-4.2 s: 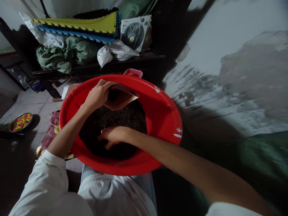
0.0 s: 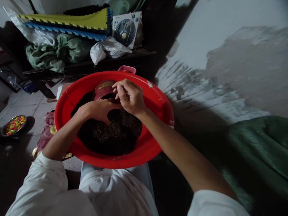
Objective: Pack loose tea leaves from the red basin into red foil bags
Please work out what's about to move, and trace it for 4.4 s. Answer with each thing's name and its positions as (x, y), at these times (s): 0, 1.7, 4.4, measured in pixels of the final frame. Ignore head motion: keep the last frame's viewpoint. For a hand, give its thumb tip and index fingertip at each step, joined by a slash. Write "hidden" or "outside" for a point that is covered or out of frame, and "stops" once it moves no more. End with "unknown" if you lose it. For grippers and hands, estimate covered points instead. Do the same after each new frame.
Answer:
left hand: (108, 121)/(124, 110) (107, 102)/(112, 101) (125, 142)/(132, 131)
right hand: (118, 88)/(111, 88) (106, 99)/(107, 102) (124, 83)/(122, 87)

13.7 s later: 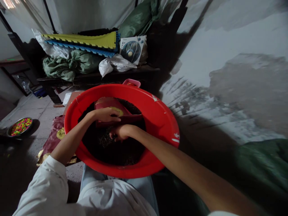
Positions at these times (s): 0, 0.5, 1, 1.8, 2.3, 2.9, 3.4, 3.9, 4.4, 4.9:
red foil bag with gold label: (115, 112) (118, 107) (118, 103) (123, 106) (123, 107) (120, 105) (124, 109) (124, 111) (124, 112) (122, 110)
left hand: (120, 121)/(118, 122) (124, 107)/(114, 114) (115, 100)/(111, 105) (119, 101)/(115, 106) (115, 105)/(117, 100) (108, 98)/(109, 95) (112, 104)/(115, 100) (114, 106)/(117, 102) (114, 108)/(118, 104) (115, 108)/(118, 104)
right hand: (117, 142)/(113, 141) (112, 155)/(108, 152) (122, 156)/(113, 156) (117, 114)/(114, 111) (118, 111)/(114, 109) (141, 124)/(140, 118) (139, 161)/(130, 143) unknown

